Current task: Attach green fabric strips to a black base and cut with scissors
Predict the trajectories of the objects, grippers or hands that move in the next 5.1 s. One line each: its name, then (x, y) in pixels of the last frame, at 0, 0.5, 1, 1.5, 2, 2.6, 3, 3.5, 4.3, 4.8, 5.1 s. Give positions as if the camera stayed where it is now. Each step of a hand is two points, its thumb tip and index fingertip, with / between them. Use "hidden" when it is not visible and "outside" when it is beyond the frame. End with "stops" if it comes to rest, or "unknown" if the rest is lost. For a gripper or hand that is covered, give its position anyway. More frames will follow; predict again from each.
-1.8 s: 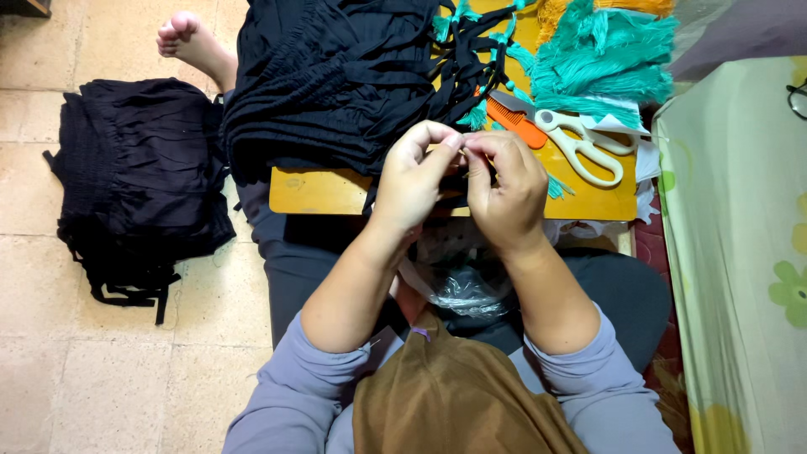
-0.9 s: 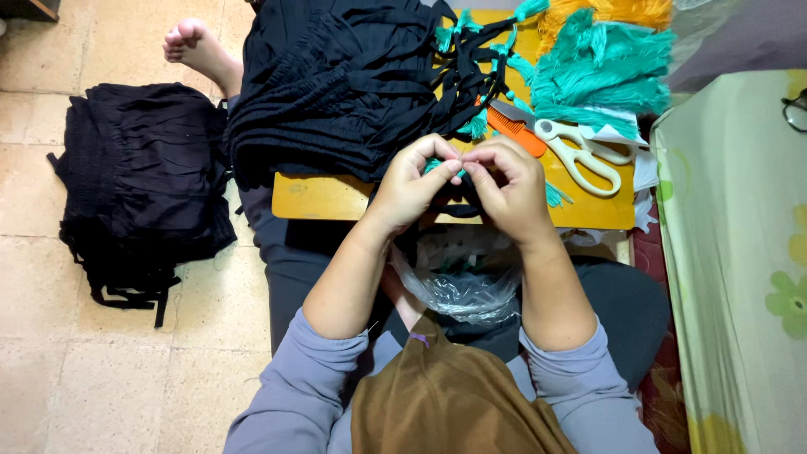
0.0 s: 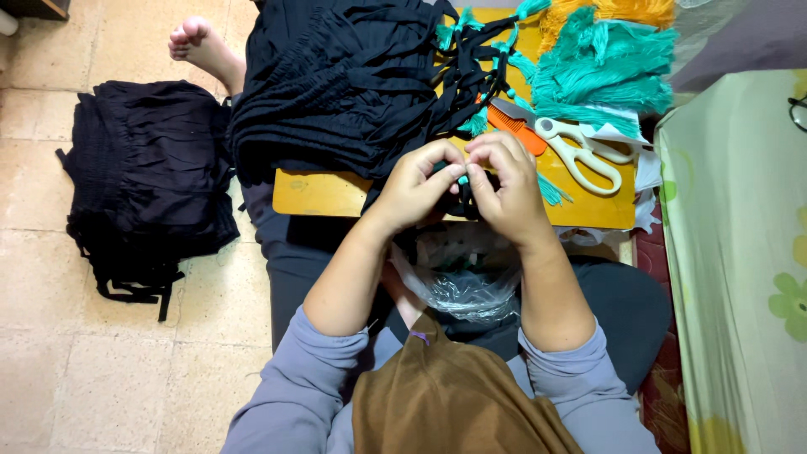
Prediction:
black drawstring with green tassel: (460, 179) (452, 178) (455, 181) (455, 181) (469, 167) (457, 154) (464, 152) (462, 152) (461, 168) stops
left hand: (465, 167)/(472, 171) (462, 166)/(465, 173) (463, 174)/(463, 184) (463, 172)/(462, 182) (452, 161)/(448, 175) (451, 157)/(453, 165) (467, 174)/(469, 168) (458, 165)/(460, 165) (462, 177)/(463, 179) (460, 164)/(457, 170) (456, 163)/(453, 169)
right hand: (471, 162)/(472, 165) (463, 169)/(466, 165) (462, 170)/(467, 169) (469, 167)/(471, 171) (486, 158)/(488, 170) (458, 173)/(464, 174) (481, 166)/(482, 166) (466, 166)/(464, 159) (473, 171)/(477, 175) (462, 170)/(466, 174) (461, 169)/(469, 164)

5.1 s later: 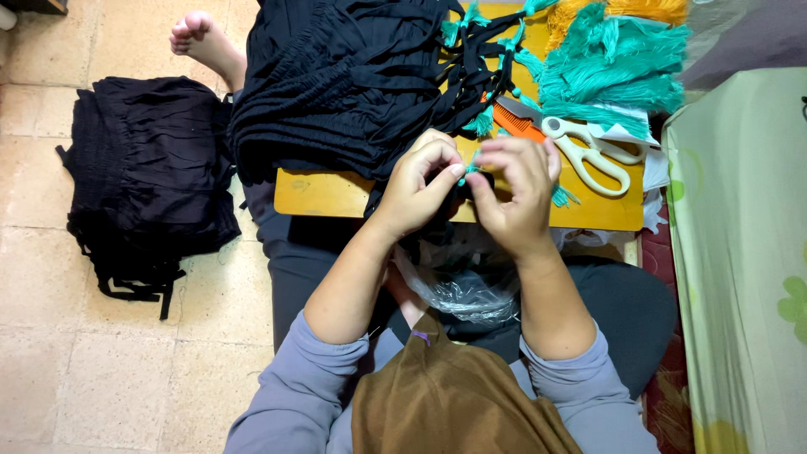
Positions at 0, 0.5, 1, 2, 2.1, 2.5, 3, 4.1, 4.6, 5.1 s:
black drawstring with green tassel: (468, 173) (465, 151) (449, 130) (468, 143) stops
green thread bundle: (560, 195) (560, 195) (560, 195) (560, 195) (560, 195) (514, 152) (476, 126) (481, 147) (481, 142) (472, 137)
plain black drawstring: hidden hidden hidden (464, 199) (478, 205) (487, 208) stops
left hand: (462, 163)/(459, 170) (447, 149)/(450, 157) (440, 153)/(434, 137) (452, 154)/(449, 156) (455, 150)/(454, 147) (465, 183)/(483, 171) (480, 142)/(498, 136) (485, 158)/(490, 167) (481, 153)/(489, 159) (474, 148)/(480, 153)
right hand: (467, 170)/(475, 164) (477, 170)/(485, 175) (455, 188)/(466, 179) (482, 199)/(483, 191) (505, 178)/(506, 176) (531, 172)/(540, 172) (484, 166)/(488, 165) (500, 146)/(499, 161) (497, 152)/(501, 152) (493, 152)/(493, 160)

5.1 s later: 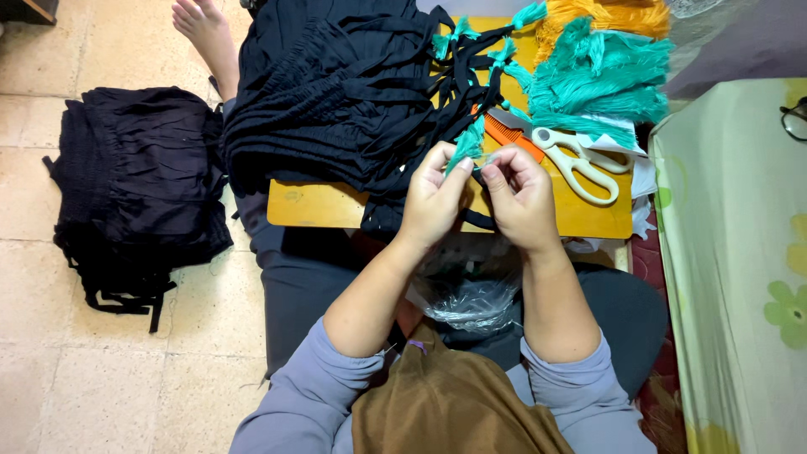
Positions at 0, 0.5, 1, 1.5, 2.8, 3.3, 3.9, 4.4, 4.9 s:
green thread bundle: (465, 150) (464, 154) (461, 151) (452, 149) (437, 151) (425, 150) (442, 152) (447, 159) (438, 151)
left hand: (467, 160)/(473, 165) (472, 164)/(472, 164) (467, 161)/(469, 161) (463, 156)/(465, 154) (450, 151)/(451, 155) (440, 148)/(436, 165) (460, 156)/(456, 159) (441, 148)/(459, 157) (450, 151)/(460, 154)
right hand: (486, 164)/(486, 172) (486, 164)/(483, 173) (481, 157)/(483, 159) (470, 167)/(473, 155) (479, 161)/(480, 164) (590, 126)/(603, 129) (515, 145)/(509, 125) (460, 160)/(461, 155) (475, 156)/(477, 156)

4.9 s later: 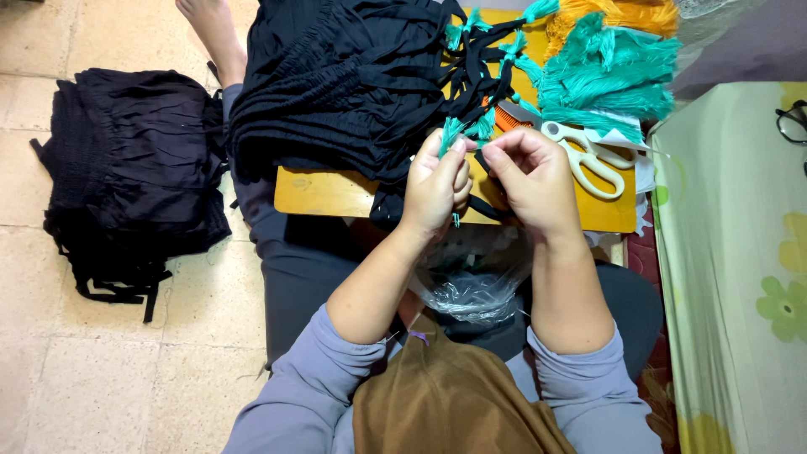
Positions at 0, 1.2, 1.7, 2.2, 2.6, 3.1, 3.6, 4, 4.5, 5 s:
green thread bundle: (449, 140) (447, 138) (452, 144) (446, 139) (454, 159) (453, 143) (454, 142) (458, 141) (471, 138) (452, 137)
left hand: (460, 141)/(471, 144) (457, 141)/(470, 145) (476, 149)/(479, 149) (467, 141)/(477, 141) (430, 129)/(483, 137) (463, 149)/(475, 136) (464, 147)/(473, 135) (463, 145)/(471, 149) (472, 148)/(474, 154) (457, 138)/(465, 147)
right hand: (487, 146)/(488, 146) (522, 144)/(514, 142) (525, 146)/(519, 143) (539, 124)/(534, 131) (480, 168)/(479, 163) (490, 155)/(486, 143) (480, 158)/(477, 153) (478, 147)/(476, 140) (483, 151)/(480, 149) (482, 150)/(480, 148)

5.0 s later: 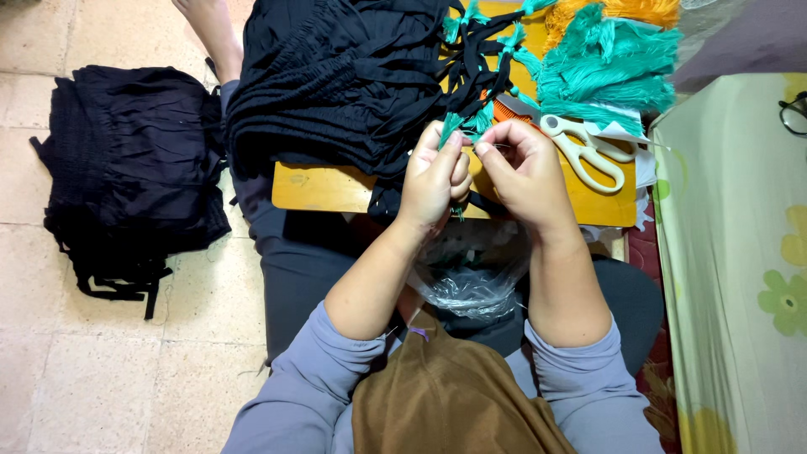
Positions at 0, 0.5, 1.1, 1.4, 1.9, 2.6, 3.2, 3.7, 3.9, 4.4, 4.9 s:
green thread bundle: (450, 131) (444, 132) (448, 132) (443, 131) (448, 127) (473, 140) (481, 159) (483, 152) (483, 146) (479, 147) (458, 159)
left hand: (455, 132)/(463, 141) (454, 132)/(460, 138) (457, 131)/(463, 137) (451, 131)/(459, 137) (445, 127)/(466, 132) (477, 151)/(482, 163) (463, 185)/(499, 167) (477, 161)/(489, 186) (467, 158)/(469, 182) (463, 159)/(464, 185) (462, 150)/(476, 166)
right hand: (481, 144)/(478, 142) (483, 172)/(473, 134) (483, 151)/(478, 150) (533, 141)/(531, 141) (571, 163)/(568, 147) (481, 127)/(479, 129) (497, 115)/(492, 116) (493, 115)/(487, 120) (508, 118)/(505, 123) (494, 129)/(487, 116) (480, 145)/(486, 140)

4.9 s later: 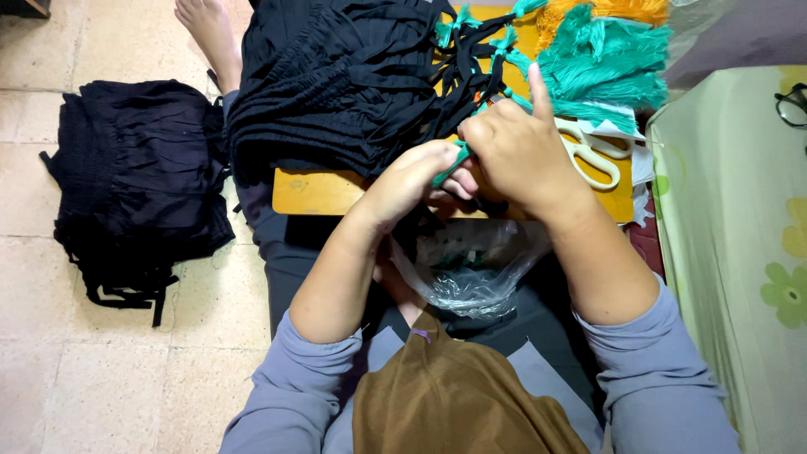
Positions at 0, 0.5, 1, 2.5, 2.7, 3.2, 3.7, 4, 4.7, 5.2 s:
green thread bundle: (453, 161) (462, 139) (460, 144) (470, 138) (474, 148) (472, 145) (493, 130) (502, 126) (482, 164) (507, 135)
plain black drawstring: (489, 206) (489, 206) (489, 206) (489, 206) (489, 206) (489, 206) (489, 206) (500, 180) (434, 174) (445, 196)
left hand: (456, 152)/(471, 167) (442, 145)/(449, 167) (453, 147)/(467, 166) (469, 143)/(482, 155) (472, 156)/(482, 162) (474, 153)/(474, 167) (479, 154)/(466, 153) (525, 198)/(478, 165) (420, 140)/(416, 116) (448, 127)/(452, 121)
right hand: (474, 147)/(480, 141) (491, 136)/(482, 100) (466, 139)/(462, 139) (468, 137)/(467, 121) (474, 151)/(471, 143) (473, 152)/(468, 144) (515, 113)/(515, 113) (522, 113)/(522, 113) (503, 149)/(501, 146) (531, 124)/(527, 120)

